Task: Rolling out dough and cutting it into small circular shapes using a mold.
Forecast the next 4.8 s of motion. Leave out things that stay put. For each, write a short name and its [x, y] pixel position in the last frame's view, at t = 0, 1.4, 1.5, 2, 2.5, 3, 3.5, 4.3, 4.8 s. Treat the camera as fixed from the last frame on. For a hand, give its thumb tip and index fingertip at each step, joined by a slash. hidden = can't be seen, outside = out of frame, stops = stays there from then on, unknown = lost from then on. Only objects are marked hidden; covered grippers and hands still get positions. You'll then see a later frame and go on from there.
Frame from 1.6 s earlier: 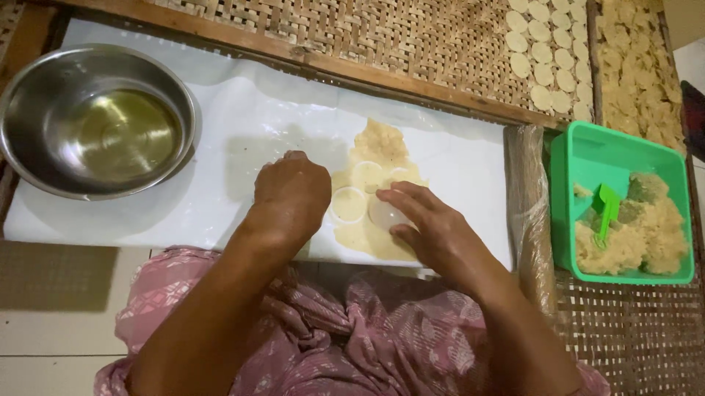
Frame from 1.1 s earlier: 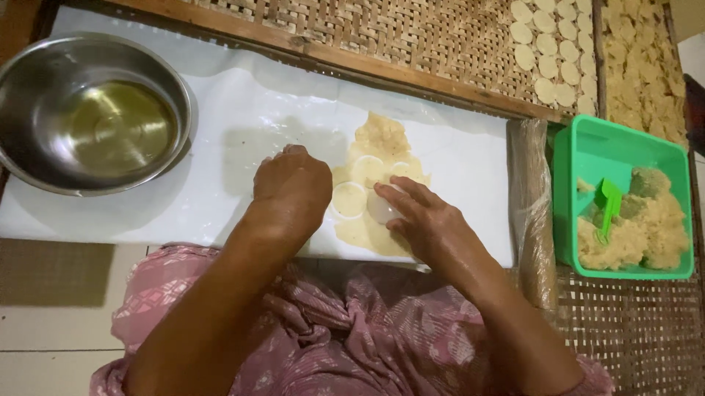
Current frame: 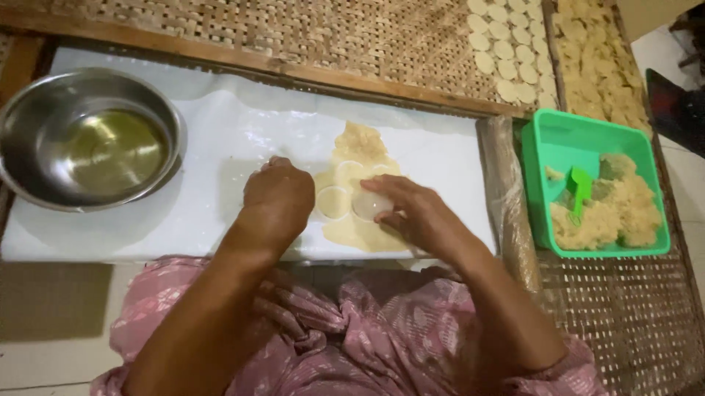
small translucent round plastic mold: [370, 204] [399, 204] [398, 204] [398, 204] [398, 205] [411, 200] [402, 228] [382, 228] [382, 229]
right hand: [378, 218]/[363, 181] [407, 222]/[394, 186] [406, 221]/[393, 185] [407, 221]/[394, 186] [406, 221]/[392, 188] [417, 214]/[405, 181] [407, 252]/[395, 214] [391, 248]/[375, 214] [390, 251]/[375, 216]

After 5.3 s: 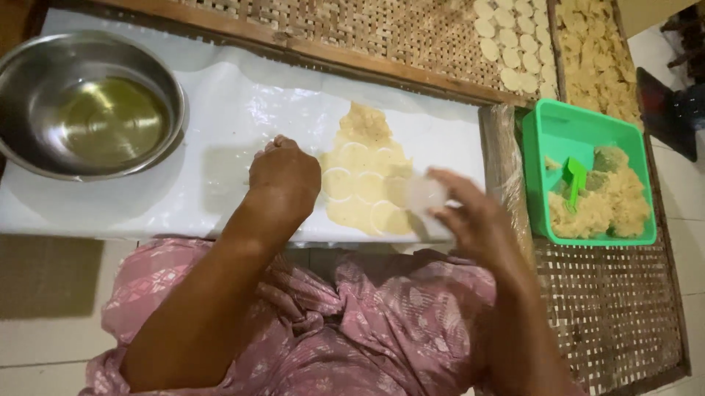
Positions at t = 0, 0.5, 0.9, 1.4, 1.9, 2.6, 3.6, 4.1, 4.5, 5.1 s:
small translucent round plastic mold: [424, 194] [370, 213] [351, 212] [351, 210] [352, 211] [462, 160] hidden hidden hidden [447, 157]
left hand: [295, 182]/[292, 165] [296, 186]/[292, 165] [298, 186]/[292, 160] [300, 189]/[293, 165] [300, 186]/[293, 159] [293, 181]/[291, 165] [286, 162]/[292, 151] [284, 166]/[291, 154] [284, 167]/[291, 150] [286, 171]/[292, 157]
right hand: [426, 215]/[421, 174] [375, 233]/[362, 194] [360, 233]/[345, 194] [362, 231]/[343, 197] [363, 234]/[345, 194] [466, 172]/[471, 139] [443, 164]/[425, 153] [439, 161]/[423, 147] [439, 162]/[420, 151] [437, 174]/[435, 139]

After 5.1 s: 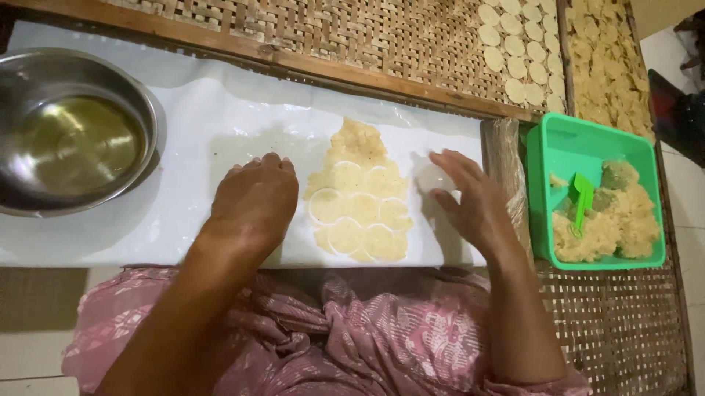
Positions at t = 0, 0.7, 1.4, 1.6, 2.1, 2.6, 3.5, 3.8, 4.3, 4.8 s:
small translucent round plastic mold: [444, 179] [379, 178] [378, 175] [378, 174] [380, 175] [422, 161] hidden hidden hidden [435, 167]
left hand: [271, 196]/[278, 180] [257, 204]/[267, 183] [257, 209]/[268, 182] [257, 207]/[269, 182] [265, 209]/[273, 186] [270, 197]/[277, 186] [271, 198]/[279, 184] [269, 196]/[277, 182] [266, 196]/[273, 181] [265, 202]/[272, 178]
right hand: [433, 196]/[431, 159] [391, 197]/[378, 157] [387, 196]/[377, 156] [386, 196]/[376, 154] [384, 192]/[377, 155] [417, 185]/[415, 145] [405, 188]/[406, 184] [416, 159]/[416, 154] [386, 134]/[373, 126] [338, 182]/[313, 185]

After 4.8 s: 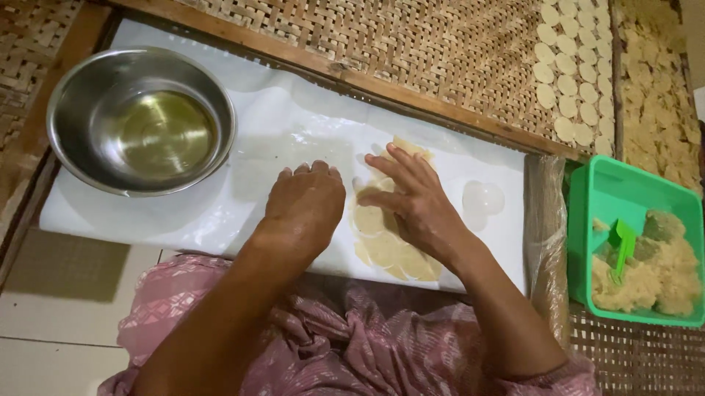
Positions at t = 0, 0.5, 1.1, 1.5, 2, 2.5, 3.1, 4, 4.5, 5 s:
ragged piece of excess dough: [411, 152] [390, 162] [402, 162] stops
right hand: [386, 200]/[363, 200] [397, 203]/[372, 187] [426, 170]/[414, 153] [429, 170]/[438, 163] [418, 221]/[391, 213] [452, 205]/[421, 208] [443, 213]/[415, 210] [447, 178]/[433, 182] [442, 193]/[416, 184] [440, 195]/[415, 184]

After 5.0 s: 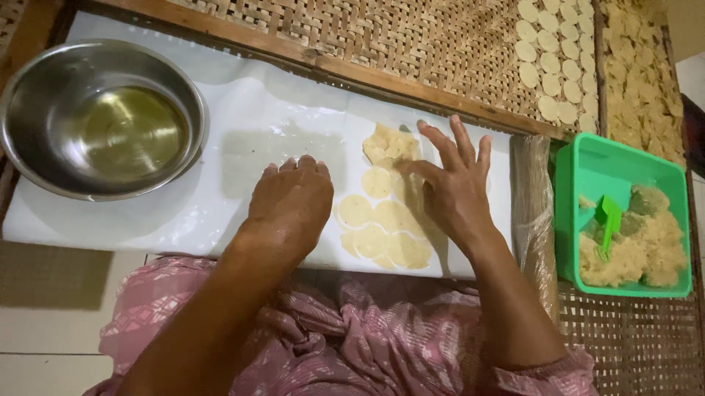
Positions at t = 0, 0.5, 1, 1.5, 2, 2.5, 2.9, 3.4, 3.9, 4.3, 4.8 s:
left hand: [300, 210]/[311, 187] [301, 209]/[311, 186] [301, 208]/[310, 186] [328, 187]/[323, 138] [308, 176]/[304, 139] [292, 183]/[290, 142] [281, 181]/[286, 148] [287, 192]/[294, 157] [291, 197]/[298, 157] [292, 198]/[300, 161] [285, 200]/[298, 158]
right hand: [427, 181]/[401, 171] [423, 177]/[402, 169] [426, 146]/[425, 146] [242, 120]/[176, 98] [220, 106]/[177, 112] [345, 104]/[362, 85] [381, 200]/[368, 194] [363, 228]/[332, 208] [354, 255]/[338, 231] [351, 257]/[345, 245] [423, 129]/[420, 119]

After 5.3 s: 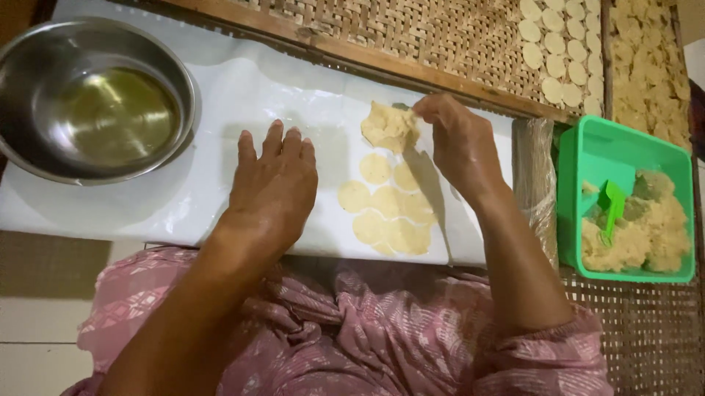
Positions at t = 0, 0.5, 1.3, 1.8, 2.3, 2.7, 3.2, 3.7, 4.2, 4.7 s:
thin strip of dough trimming: hidden hidden hidden hidden [420, 243] [420, 243] [420, 243] [420, 242] [447, 228] [472, 149]
left hand: [287, 192]/[299, 141] [301, 190]/[314, 146] [302, 192]/[320, 147] stops
right hand: [432, 121]/[421, 116] [416, 230]/[394, 219] [408, 244]/[391, 240] [389, 248]/[388, 236] [459, 165]/[466, 158] [412, 126]/[409, 120] [460, 216]/[434, 210] [404, 258]/[423, 244] [466, 236]/[466, 233] [488, 145]/[492, 137]

